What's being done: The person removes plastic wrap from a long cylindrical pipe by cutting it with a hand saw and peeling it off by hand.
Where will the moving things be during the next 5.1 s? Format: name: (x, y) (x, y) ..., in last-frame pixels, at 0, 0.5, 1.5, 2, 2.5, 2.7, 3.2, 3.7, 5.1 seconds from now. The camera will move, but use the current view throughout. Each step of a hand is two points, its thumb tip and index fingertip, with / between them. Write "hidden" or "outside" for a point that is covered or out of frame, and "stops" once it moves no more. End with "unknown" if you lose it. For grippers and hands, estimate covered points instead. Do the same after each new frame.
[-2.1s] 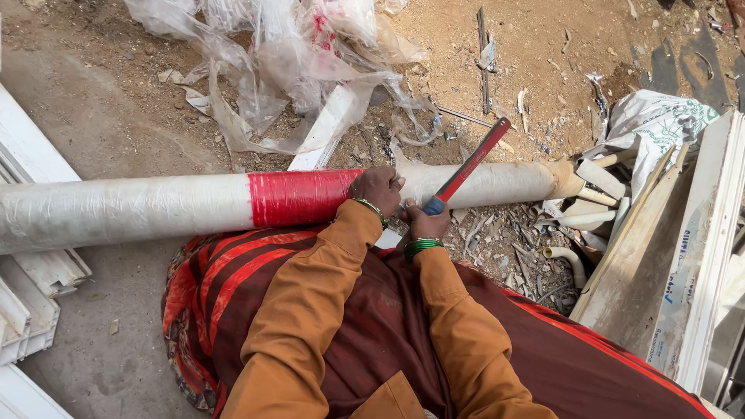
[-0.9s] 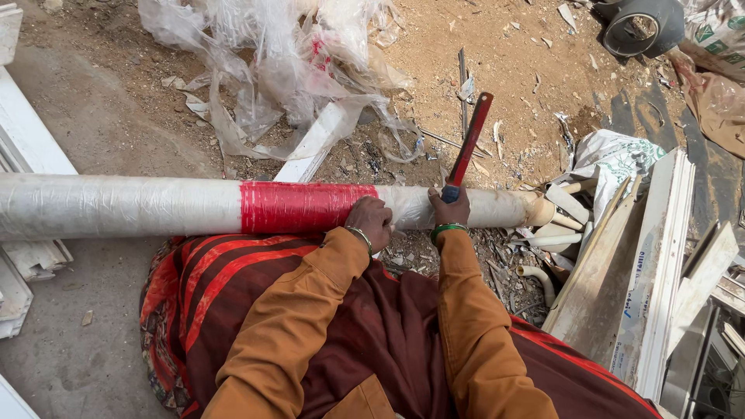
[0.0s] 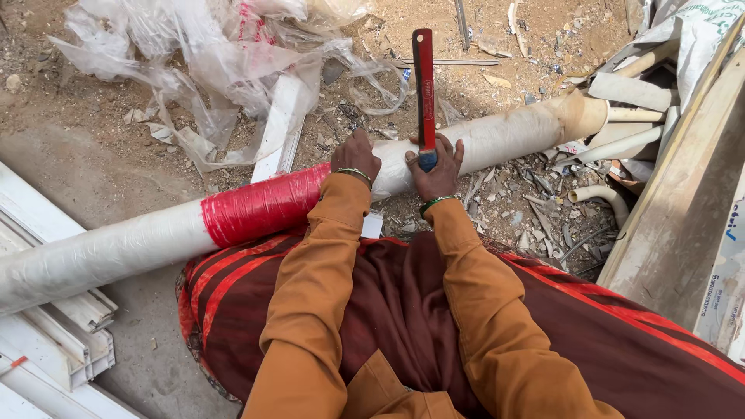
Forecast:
long white cylindrical pipe: (196, 227) (194, 244) (198, 219) (196, 234) (198, 237) (195, 231) (191, 227) (203, 222) (182, 207)
red hand saw with blue grip: (426, 120) (452, 137) (418, 196) (409, 209) (410, 178) (416, 238) (403, 233) (427, 218) (383, 181)
red-printed plastic wrap: (265, 207) (268, 222) (281, 203) (278, 217) (279, 220) (278, 217) (272, 215) (276, 214) (266, 189)
left hand: (370, 155)/(362, 144) (378, 183)/(372, 182) (400, 188)/(393, 185) (398, 196)/(392, 196) (394, 196)/(389, 197) (389, 195)/(387, 197) (376, 188)/(375, 191) (391, 191)/(370, 179) (375, 184)/(360, 180)
right hand: (406, 156)/(413, 142) (428, 183)/(449, 177) (417, 226)/(429, 191) (408, 236)/(422, 199) (408, 214)/(422, 180) (411, 267)/(426, 233) (394, 246)/(407, 221) (418, 224)/(445, 187) (378, 200)/(391, 166)

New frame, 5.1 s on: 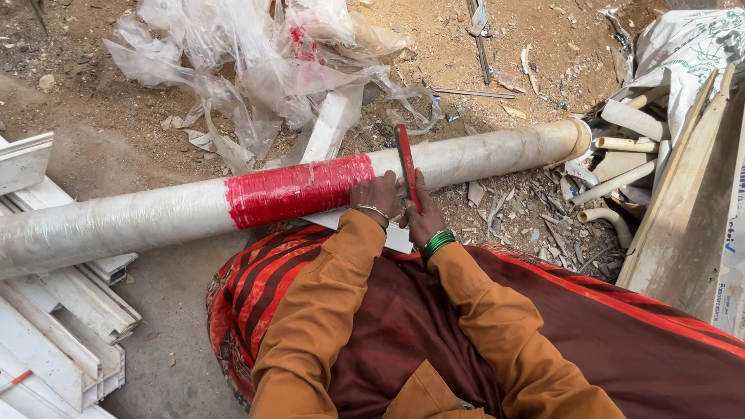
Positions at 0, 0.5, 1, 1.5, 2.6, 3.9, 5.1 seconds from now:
red hand saw with blue grip: (411, 183) (407, 166) (408, 206) (406, 213) (410, 170) (390, 188) (404, 212)
left hand: (403, 186)/(388, 183) (399, 171)/(387, 181) (396, 167)/(387, 179) (396, 170)/(387, 183) (400, 160)/(382, 165) (387, 171)/(381, 180) (381, 186)/(377, 187)
right hand: (407, 200)/(418, 169) (406, 197)/(418, 162) (404, 223)/(417, 185) (400, 231)/(417, 196) (411, 191)/(419, 154) (392, 205)/(396, 173) (406, 231)/(409, 194)

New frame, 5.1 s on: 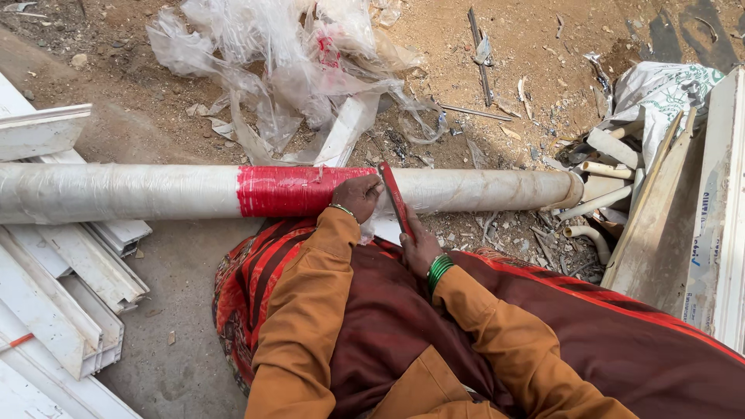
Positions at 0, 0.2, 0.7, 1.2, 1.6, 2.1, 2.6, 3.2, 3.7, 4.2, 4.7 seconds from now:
long white cylindrical pipe: (229, 191) (234, 186) (241, 181) (236, 182) (236, 183) (269, 183) (272, 182) (273, 186) (270, 180) (268, 183) (264, 184)
red hand saw with blue grip: (400, 213) (439, 198) (405, 161) (402, 170) (400, 186) (412, 123) (362, 135) (364, 154) (447, 176) (519, 195) (519, 195)
red-printed plastic wrap: (303, 191) (312, 186) (333, 181) (329, 183) (328, 188) (351, 163) (346, 165) (347, 171) (350, 163) stops
left hand: (381, 186)/(378, 187) (398, 199)/(389, 189) (339, 191)/(324, 164) (311, 146)/(303, 148) (291, 133)/(285, 138) (328, 162)/(326, 160) (331, 200)/(332, 181) (298, 160)/(294, 155) (320, 157)/(318, 154) (278, 172)/(277, 158) (266, 156)/(258, 157)
right hand: (401, 232)/(407, 196) (430, 212)/(443, 186) (385, 200)/(406, 162) (388, 211)/(401, 174) (389, 216)/(401, 185) (405, 165)/(410, 130) (352, 171)/(365, 145) (354, 196)/(369, 147) (496, 193)/(520, 175) (322, 176)/(304, 154) (336, 182)/(331, 175)

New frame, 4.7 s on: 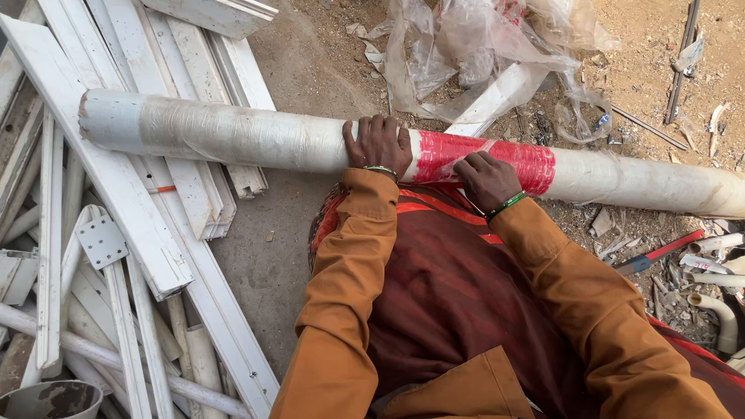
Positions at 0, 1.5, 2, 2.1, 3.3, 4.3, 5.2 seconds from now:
long white cylindrical pipe: (390, 152) (401, 166) (407, 161) (406, 160) (417, 162) (426, 148) (421, 153)
red-printed plastic wrap: (480, 162) (486, 178) (491, 179) (490, 179) (500, 176) (517, 192) (531, 252)
left hand: (404, 126)/(394, 124) (424, 170)/(432, 139) (435, 187)/(442, 143) (435, 185)/(442, 141) (435, 199)/(449, 138) (451, 184)/(472, 146) (438, 167)/(455, 131)
right hand: (461, 177)/(459, 168) (471, 193)/(467, 207) (476, 212)/(471, 219) (479, 223)/(476, 224) (479, 200)/(472, 208) (533, 243)/(520, 250) (581, 328)/(550, 314)

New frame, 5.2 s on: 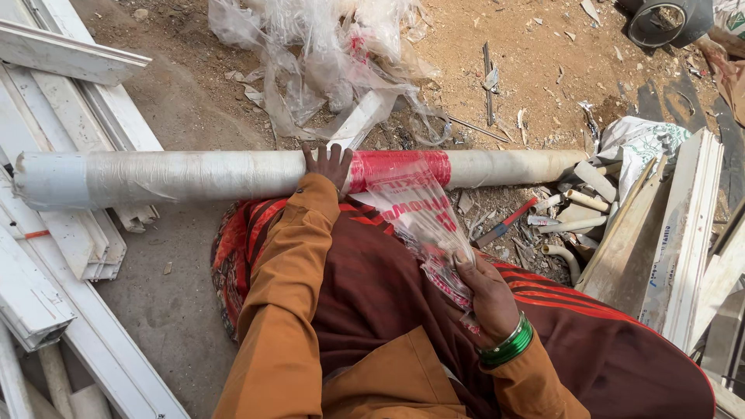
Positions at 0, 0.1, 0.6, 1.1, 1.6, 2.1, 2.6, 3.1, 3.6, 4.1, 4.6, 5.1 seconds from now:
long white cylindrical pipe: (324, 171) (317, 169) (327, 171) (323, 168) (321, 184) (326, 183) (319, 181) (327, 181) (312, 182) (269, 170) (288, 176) (301, 181)
red-printed plastic wrap: (417, 209) (419, 212) (461, 219) (495, 215) (508, 218) (398, 194) (391, 185) (396, 184) (405, 183) (390, 204) (436, 210) (425, 185)
left hand: (341, 182)/(348, 147) (336, 166)/(346, 145) (350, 172)/(362, 154) (350, 181)/(356, 147) (379, 176)/(377, 170) (391, 205)/(386, 193) (368, 217)/(374, 178) (369, 220)/(361, 166) (352, 183)/(353, 178) (307, 175)/(309, 154) (342, 203)/(341, 165) (361, 190)/(368, 179)
right hand: (465, 257)/(443, 256) (479, 260)/(459, 265) (573, 259)/(549, 276) (649, 262)/(611, 273) (677, 274)/(654, 285) (427, 191)/(405, 219) (389, 197)/(386, 211) (394, 193)/(391, 208) (410, 195)/(404, 215) (389, 251)/(393, 274) (449, 236)/(447, 263) (472, 216)/(475, 216)

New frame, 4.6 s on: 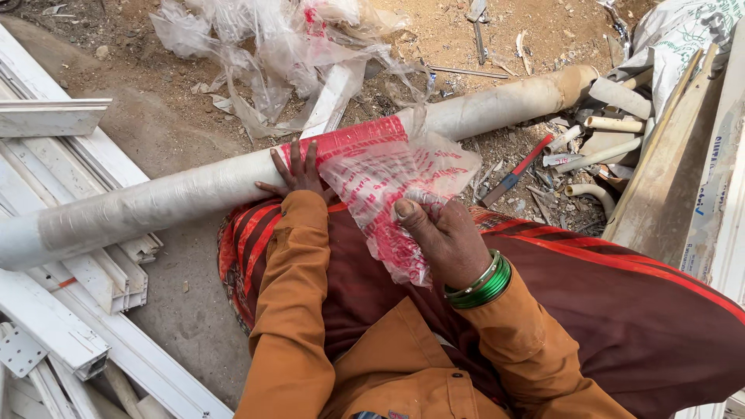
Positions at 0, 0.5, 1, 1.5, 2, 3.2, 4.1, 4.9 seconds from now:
long white cylindrical pipe: (272, 170) (284, 173) (287, 170) (296, 169) (293, 174) (279, 161) (274, 167) (281, 166)
red-printed plastic wrap: (384, 180) (410, 145) (370, 148) (386, 156) (385, 165) (393, 174) (365, 149) (383, 164)
left hand: (333, 184)/(320, 146) (346, 166)/(350, 154) (343, 193)/(351, 180) (324, 187)/(316, 146) (316, 171)/(305, 139) (315, 172)/(318, 140) (350, 183)/(349, 182) (334, 180)/(319, 145)
right hand: (400, 206)/(411, 232) (466, 166)/(471, 164) (363, 166)/(372, 165) (388, 175)/(388, 179) (388, 183)/(389, 190) (419, 199)/(417, 207) (357, 152)/(354, 160) (384, 173)/(384, 180)

